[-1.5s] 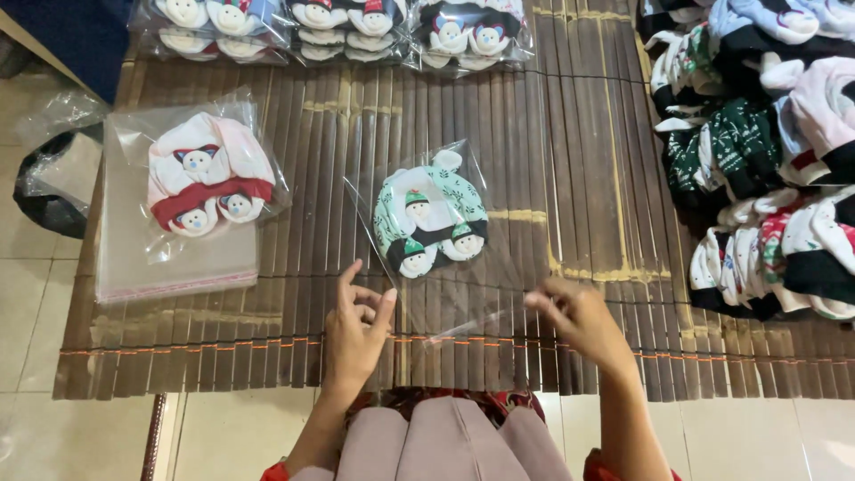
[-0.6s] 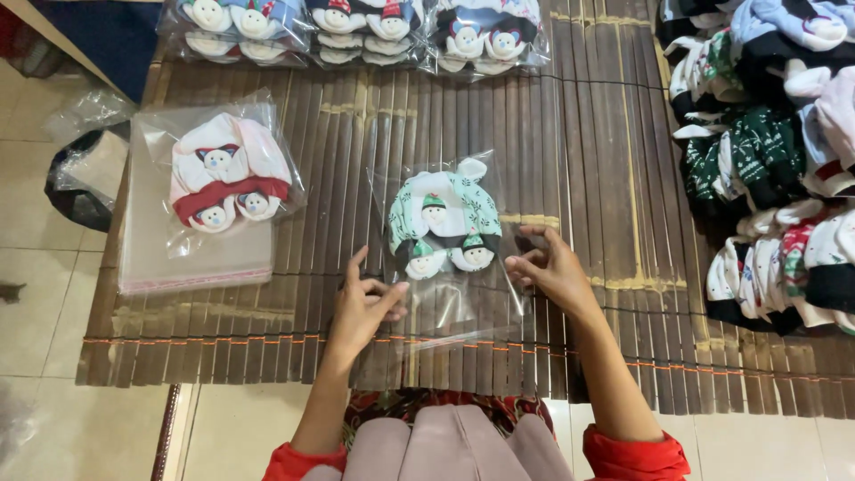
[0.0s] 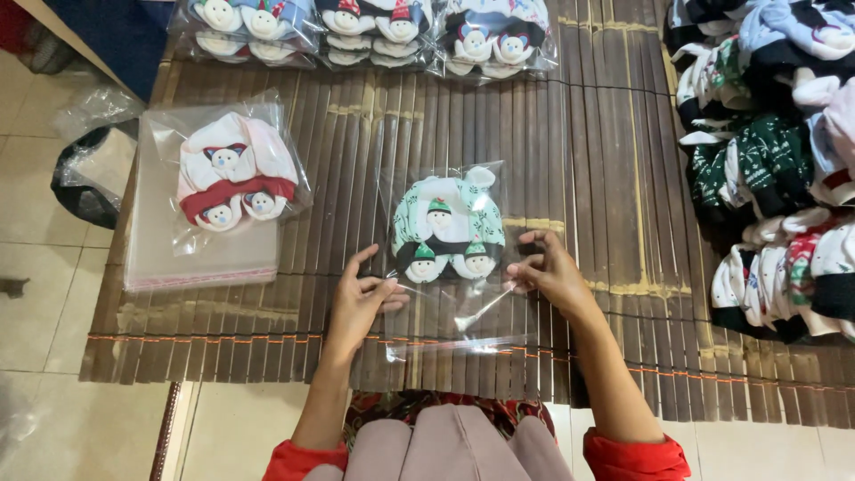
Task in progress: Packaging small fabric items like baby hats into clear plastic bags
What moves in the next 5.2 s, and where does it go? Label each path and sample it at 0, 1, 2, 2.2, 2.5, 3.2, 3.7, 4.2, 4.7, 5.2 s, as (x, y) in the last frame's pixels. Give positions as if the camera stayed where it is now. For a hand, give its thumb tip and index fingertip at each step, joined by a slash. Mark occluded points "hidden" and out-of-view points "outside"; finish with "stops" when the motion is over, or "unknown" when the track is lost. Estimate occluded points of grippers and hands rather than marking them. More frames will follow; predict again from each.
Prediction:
bagged mint-green baby hat and booties set: (448, 227) (454, 200) (448, 233) (446, 235) (448, 230) (452, 232) (480, 147) (476, 2) outside outside
left hand: (392, 282)/(371, 248) (388, 227)/(398, 222) (408, 249)/(377, 216) (420, 256)/(391, 213) (420, 276)/(391, 214) (421, 279)/(392, 208) (440, 153)/(404, 124) (444, 19)/outside (449, 56)/(438, 14) (563, 255)/(571, 225)
right hand: (510, 265)/(525, 237) (524, 220)/(522, 225) (497, 252)/(503, 247) (493, 254)/(497, 247) (493, 258)/(503, 244) (496, 270)/(508, 248) (526, 162)/(553, 142) (511, 25)/(517, 2) (519, 58)/(524, 19) (767, 237)/(816, 187)

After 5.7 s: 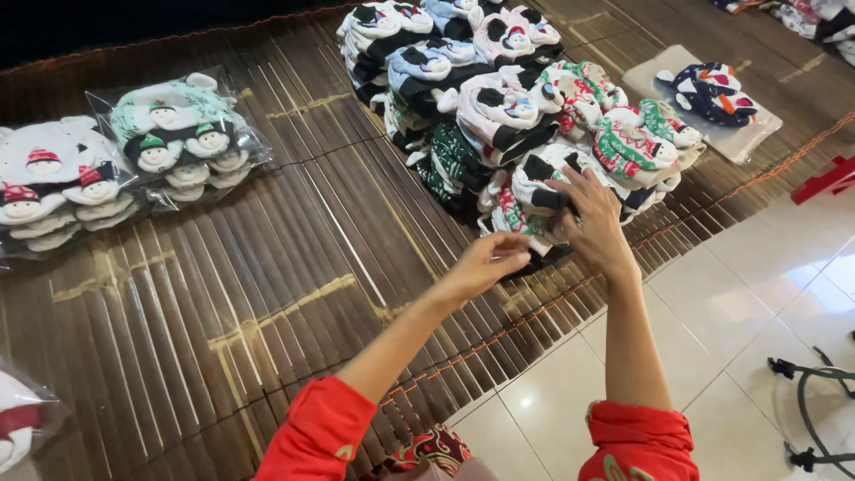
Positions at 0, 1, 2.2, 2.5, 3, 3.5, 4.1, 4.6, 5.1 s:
white baby hat with knotted ears and black brim: (550, 182) (442, 251) (277, 363) (272, 365) (282, 355) (274, 354) (285, 343) (273, 344) (278, 345)
white baby bootie with red-eared face: (522, 198) (472, 229) (288, 323) (283, 328) (337, 271) (350, 280) stops
white baby bootie with red-eared face: (541, 174) (429, 254) (272, 370) (271, 372) (271, 370) (257, 373) (308, 341) (284, 379) (284, 404)
left hand: (529, 260)/(530, 237) (398, 210)/(435, 216) (269, 366)/(253, 332) (269, 366)/(252, 335) (268, 365)/(252, 335) (256, 367)/(243, 331) (288, 374)/(280, 370) (269, 368)/(260, 380) (286, 381)/(275, 385)
right hand: (563, 214)/(547, 181) (456, 290)/(425, 274) (313, 329)/(299, 329) (299, 356)/(283, 339) (344, 298)/(340, 281) (284, 379)/(259, 369) (314, 360)/(311, 352) (282, 406)/(272, 399) (291, 417)/(280, 416)

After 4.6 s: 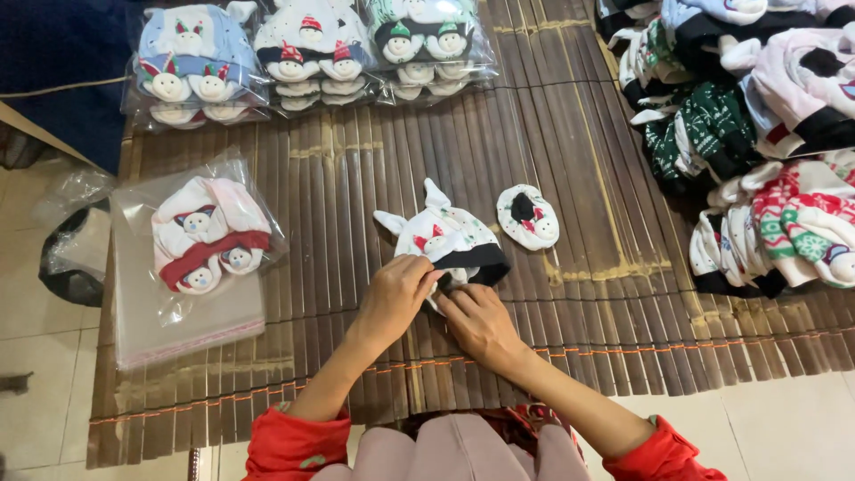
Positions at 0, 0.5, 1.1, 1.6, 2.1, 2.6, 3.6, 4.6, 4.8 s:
white baby bootie with red-eared face: (528, 216) (528, 216) (528, 216) (510, 217) (528, 205) (471, 262) (469, 282) (476, 302) (473, 301)
white baby bootie with red-eared face: (448, 286) (440, 307) (446, 301) (444, 302) (443, 304) (441, 305) (441, 305) hidden hidden
left hand: (441, 271)/(429, 278) (446, 288)/(437, 288) (452, 294)/(445, 291) (447, 286)/(457, 267) (448, 278)/(465, 260) (466, 242)/(462, 247) (454, 271)/(463, 268) (459, 305)/(462, 301) (463, 293)/(458, 288)
right hand: (442, 308)/(434, 298) (444, 321)/(435, 316) (429, 337)/(433, 323) (518, 262)/(512, 220) (541, 223)/(538, 206) (468, 287)/(458, 276) (471, 290)/(467, 278) (498, 289)/(485, 293) (482, 288)/(490, 283)

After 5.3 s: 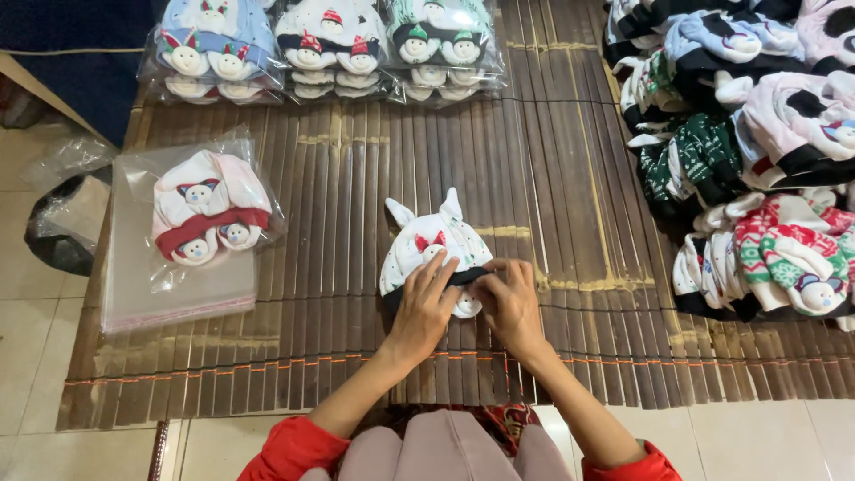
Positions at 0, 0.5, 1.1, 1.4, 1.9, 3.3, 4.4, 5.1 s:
left hand: (457, 286)/(455, 289) (462, 283)/(461, 270) (410, 298)/(410, 292) (415, 297)/(419, 296) (411, 293)/(407, 299) (415, 310)/(414, 279) (376, 308)/(375, 303) (235, 313)/(234, 301)
right hand: (474, 290)/(475, 290) (477, 282)/(477, 280) (435, 306)/(434, 306) (429, 298)/(430, 293) (425, 301)/(432, 297) (437, 299)/(428, 308) (402, 332)/(397, 298) (244, 304)/(229, 299)

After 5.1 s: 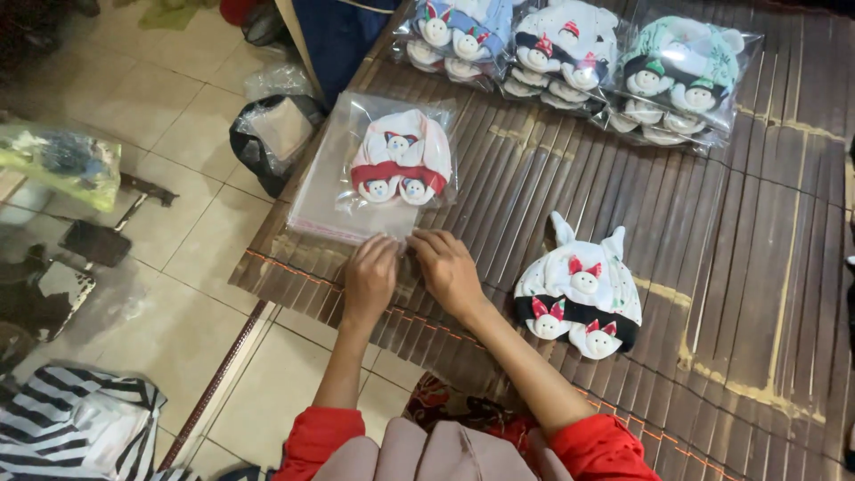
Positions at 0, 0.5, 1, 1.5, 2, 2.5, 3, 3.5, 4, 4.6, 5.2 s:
white baby hat with knotted ears and black brim: (578, 287) (578, 287) (578, 287) (578, 287) (578, 287) (574, 281) (688, 343) (696, 338) (697, 330) (697, 343) (711, 346)
white baby bootie with red-eared face: (596, 339) (596, 339) (596, 339) (596, 339) (596, 339) (578, 338) (707, 399) (705, 398) hidden hidden hidden
white baby bootie with red-eared face: (546, 321) (546, 321) (546, 321) (546, 321) (546, 321) (541, 316) (661, 383) (665, 382) hidden hidden hidden
clear plastic bag: (358, 184) (376, 192) (377, 196) (470, 234) (505, 258) (499, 257) (528, 261) (534, 254) (534, 254) (530, 249) (527, 258)
left hand: (395, 254)/(400, 243) (381, 217)/(392, 198) (369, 190)/(377, 170) (369, 194)/(379, 174) (482, 281)/(484, 251) (512, 294)/(523, 269) (511, 292)/(529, 271) (650, 369)/(639, 318) (672, 362)/(675, 341) (512, 325)/(504, 307) (531, 312)/(525, 310)
right hand: (416, 250)/(406, 240) (409, 230)/(410, 229) (417, 222)/(418, 223) (535, 241)/(533, 239) (585, 305)/(588, 283) (609, 301)/(628, 301) (744, 352)/(765, 347) (710, 353)/(757, 347) (671, 378)/(722, 348) (671, 375)/(701, 361) (689, 375)/(718, 376)

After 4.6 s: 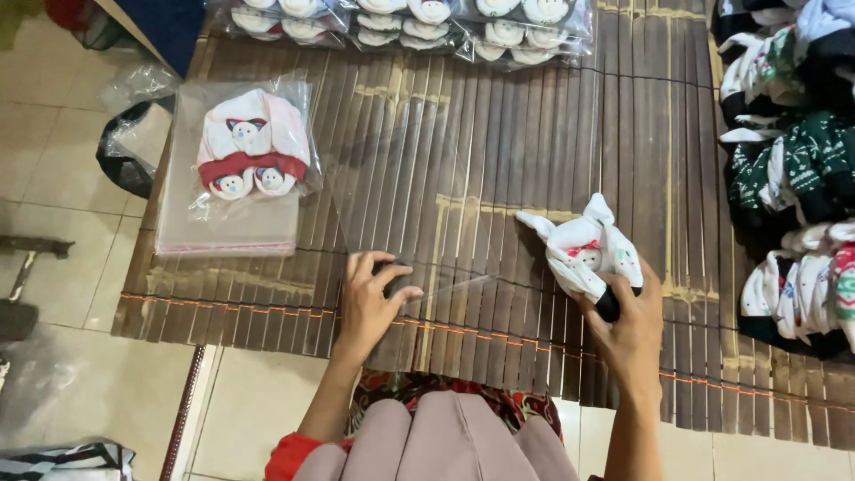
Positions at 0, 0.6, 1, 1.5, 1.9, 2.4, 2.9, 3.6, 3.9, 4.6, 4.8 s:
white baby hat with knotted ears and black brim: (592, 259) (604, 259) (527, 289) (491, 306) (498, 292) (502, 278) (500, 273) (491, 262) (480, 251) (469, 238) (466, 237)
clear plastic bag: (412, 214) (412, 223) (408, 213) (415, 207) (412, 207) (464, 232) (477, 240) (464, 234) (468, 232) (461, 226) (457, 225)
left hand: (422, 292)/(410, 276) (436, 274)/(431, 273) (438, 265)/(442, 264) (430, 278)/(445, 246) (433, 281)/(455, 242) (469, 311)/(518, 266) (500, 336)/(524, 288) (468, 335)/(523, 304) (467, 337)/(523, 310) (532, 291)/(549, 265) (542, 264)/(547, 244)
right hand: (574, 296)/(595, 277) (589, 292)/(613, 286) (528, 328)/(542, 306) (507, 344)/(505, 323) (513, 329)/(516, 307) (507, 317)/(513, 297) (491, 348)/(523, 294) (476, 326)/(483, 293) (466, 304)/(460, 266) (471, 291)/(455, 262) (474, 287)/(450, 265)

